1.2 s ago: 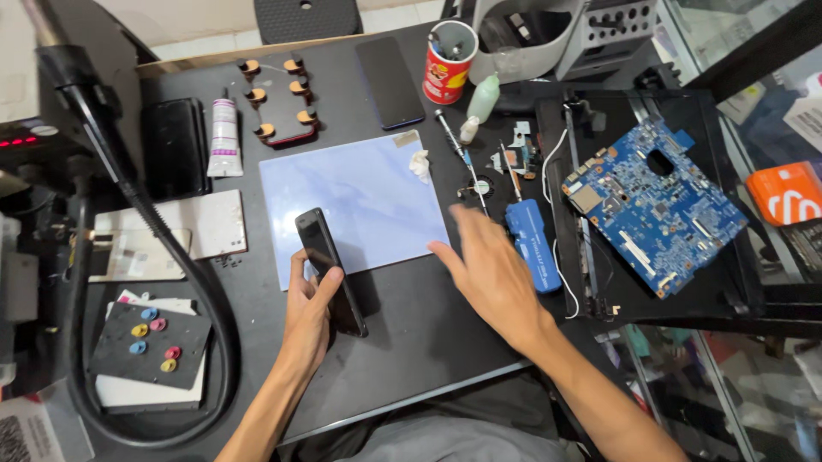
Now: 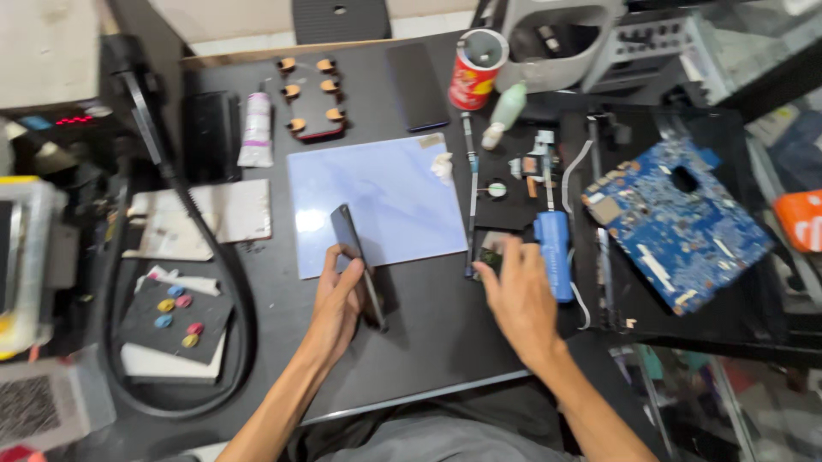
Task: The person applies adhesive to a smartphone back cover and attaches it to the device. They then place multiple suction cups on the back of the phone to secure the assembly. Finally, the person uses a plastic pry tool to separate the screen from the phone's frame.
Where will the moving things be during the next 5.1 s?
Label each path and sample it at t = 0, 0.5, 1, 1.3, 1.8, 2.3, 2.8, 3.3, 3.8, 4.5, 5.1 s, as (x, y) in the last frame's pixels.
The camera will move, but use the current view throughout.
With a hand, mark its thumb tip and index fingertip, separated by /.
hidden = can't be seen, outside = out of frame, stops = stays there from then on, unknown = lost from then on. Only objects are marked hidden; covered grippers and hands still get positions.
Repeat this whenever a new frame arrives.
black smartphone: (360, 267) (329, 254) (306, 248) (291, 248) (296, 246) (291, 251) (288, 255) (287, 257) (298, 260) stops
flat metal pry tool with black label: (492, 253) (492, 253) (499, 288) (423, 271) (412, 224) (403, 253) (384, 287) (381, 317) (383, 321) (369, 332) (386, 305)
left hand: (358, 262)/(358, 251) (334, 254)/(325, 242) (310, 244)/(298, 236) (296, 245)/(284, 231) (307, 243)/(276, 227) (312, 249)/(277, 233) (313, 252)/(276, 239) (320, 254)/(276, 238) (326, 255)/(266, 259) (328, 260)/(269, 271) (331, 258)/(264, 264)
right hand: (479, 266)/(500, 245) (479, 281)/(510, 244) (470, 287)/(483, 272) (398, 289)/(406, 275) (375, 253)/(380, 239) (359, 277)/(356, 265) (346, 288)/(344, 276) (357, 293)/(349, 278) (357, 291)/(353, 279) stops

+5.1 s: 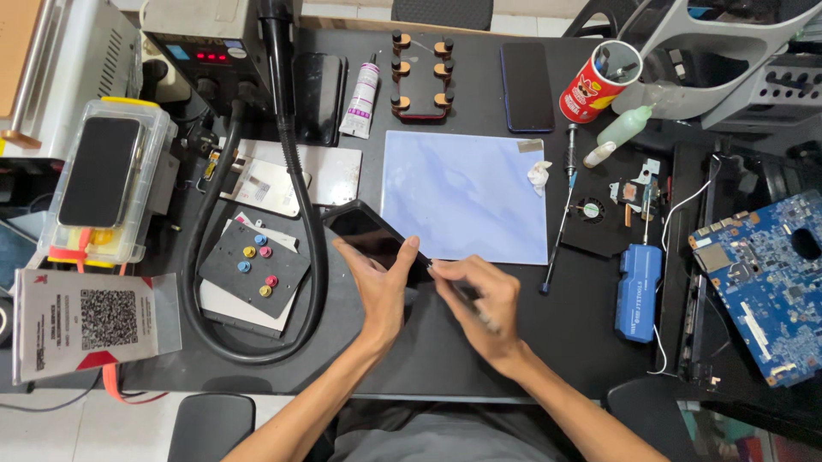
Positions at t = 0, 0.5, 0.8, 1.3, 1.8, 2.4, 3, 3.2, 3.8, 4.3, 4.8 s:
black smartphone: (376, 240) (391, 231) (393, 229) (392, 221) (415, 236) (413, 238) (410, 240) (412, 238) (407, 238) (410, 236) (392, 226)
flat metal pry tool with black label: (465, 299) (484, 268) (487, 265) (446, 297) (452, 312) (452, 312) (452, 312) (452, 312) (452, 312) (452, 312) (443, 302)
left hand: (414, 240)/(341, 231) (420, 231)/(382, 220) (422, 230)/(385, 209) (403, 221)/(391, 201) (435, 239)/(413, 214) (439, 242)/(412, 214) (437, 241)/(408, 216) (438, 242)/(407, 213) (436, 240)/(402, 214) (432, 235)/(405, 217) (404, 221)/(390, 211)
right hand: (439, 278)/(440, 267) (443, 271)/(445, 266) (445, 270)/(445, 264) (452, 319)/(470, 301) (445, 285)/(434, 258) (438, 286)/(435, 273) (436, 288)/(433, 273) (439, 298)/(435, 273) (433, 289)/(429, 273) (441, 282)/(440, 270) (443, 316)/(457, 281)

